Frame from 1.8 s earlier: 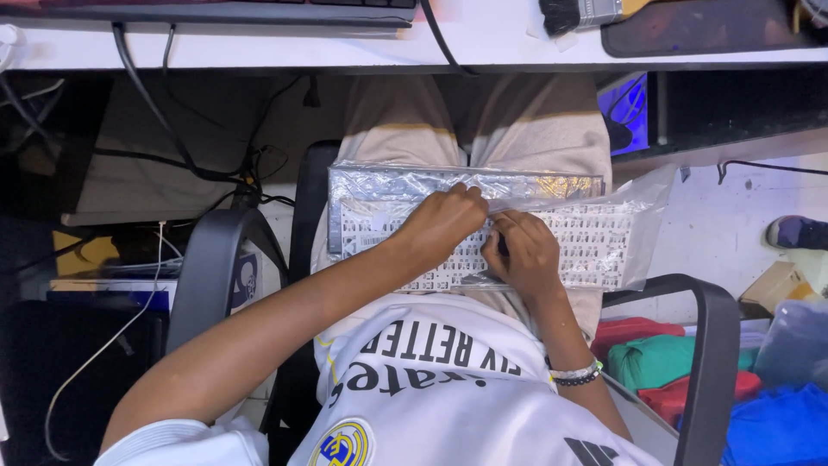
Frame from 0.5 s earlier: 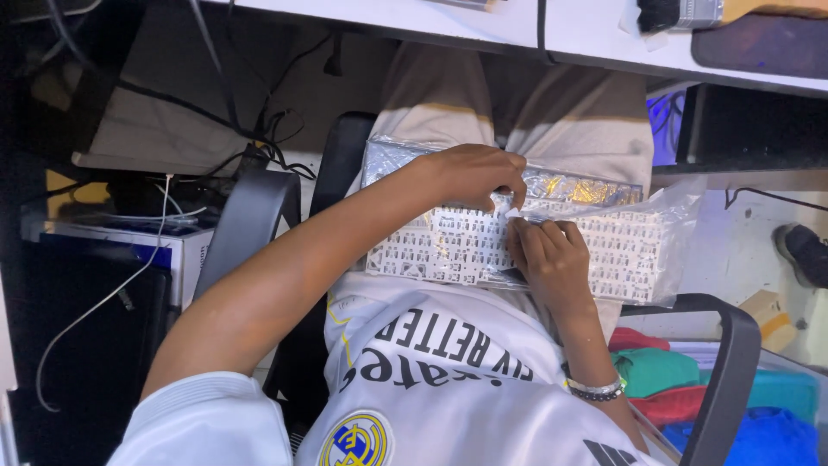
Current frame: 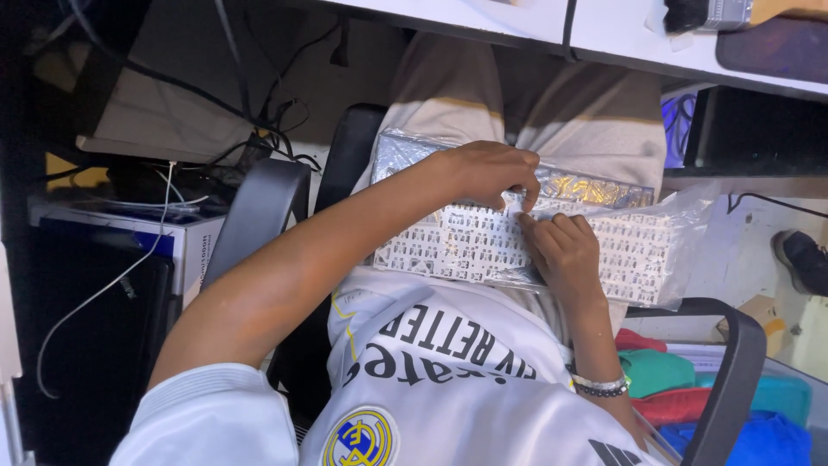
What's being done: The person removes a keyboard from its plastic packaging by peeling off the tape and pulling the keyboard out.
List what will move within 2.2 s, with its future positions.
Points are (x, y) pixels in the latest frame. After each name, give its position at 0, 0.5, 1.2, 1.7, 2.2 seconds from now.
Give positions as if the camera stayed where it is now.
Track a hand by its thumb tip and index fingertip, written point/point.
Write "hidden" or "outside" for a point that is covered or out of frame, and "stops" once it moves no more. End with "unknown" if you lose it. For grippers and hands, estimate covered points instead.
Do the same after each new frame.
left hand: (497, 207)/(524, 207) (497, 206)/(522, 207) (516, 214)/(519, 203) stops
right hand: (522, 222)/(527, 229) (526, 225)/(521, 222) (514, 242)/(516, 231) stops

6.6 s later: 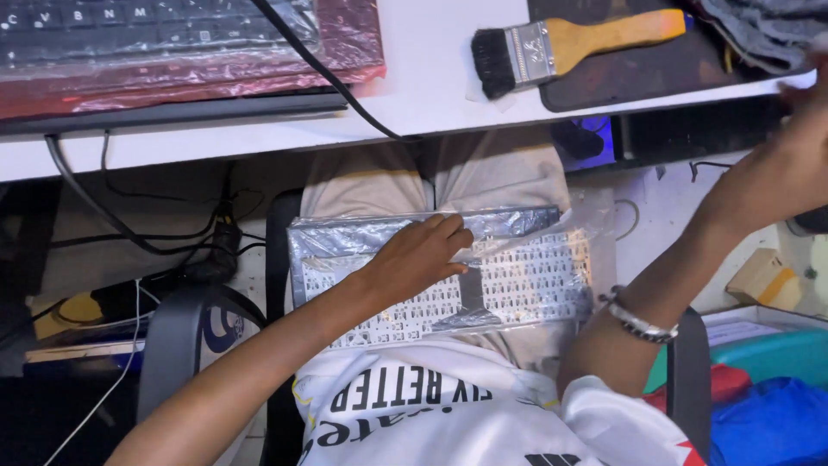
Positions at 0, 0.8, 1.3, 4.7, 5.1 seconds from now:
white keyboard in clear plastic bag: (450, 287) (449, 290) (438, 310) (460, 325) (462, 324)
left hand: (460, 271)/(464, 247) (551, 244)/(540, 225) (533, 260)/(522, 242) unknown
right hand: outside/(819, 36) (635, 226)/(633, 226) (614, 229)/(612, 228) (562, 286)/(548, 282) (551, 289)/(540, 285)

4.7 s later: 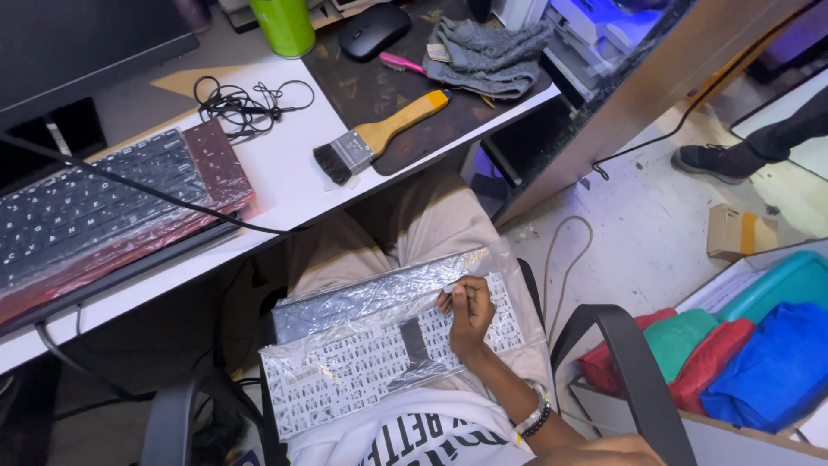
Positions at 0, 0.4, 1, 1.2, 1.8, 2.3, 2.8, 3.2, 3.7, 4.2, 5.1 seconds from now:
small piece of white tape: hidden hidden hidden hidden hidden hidden (543, 247) (523, 245) (523, 238) (514, 229) (531, 240)
right hand: (459, 287)/(452, 289) (451, 293)/(445, 294) (433, 296)/(429, 300) (433, 296)/(428, 302) (431, 296)/(427, 300) (438, 296)/(432, 299) (549, 251)/(543, 250) (532, 245)/(527, 245) (531, 237)/(525, 237) (522, 231)/(516, 233) (543, 238)/(530, 236)

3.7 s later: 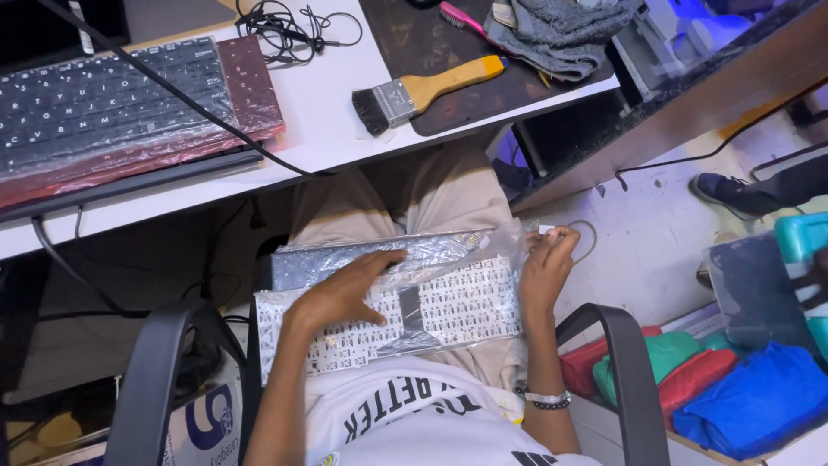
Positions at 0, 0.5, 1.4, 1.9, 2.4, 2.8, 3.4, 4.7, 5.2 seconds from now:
small piece of white tape: (546, 230) (540, 219) (555, 233) (565, 240) (568, 246) (552, 253) (540, 253) (544, 263) (544, 261)
left hand: (378, 325)/(400, 255) (427, 293)/(435, 260) (472, 281)/(469, 287) (466, 289)/(470, 292) (502, 289)/(495, 276) (498, 277)/(493, 276) (493, 274)/(491, 272) (488, 280)/(489, 279) (491, 285)/(488, 286)
right hand: (556, 230)/(549, 230) (548, 222)/(541, 223) (569, 234)/(555, 229) (577, 244)/(564, 241) (580, 252)/(568, 248) (567, 255)/(555, 251) (553, 257)/(543, 250) (556, 270)/(547, 263) (559, 268)/(549, 262)

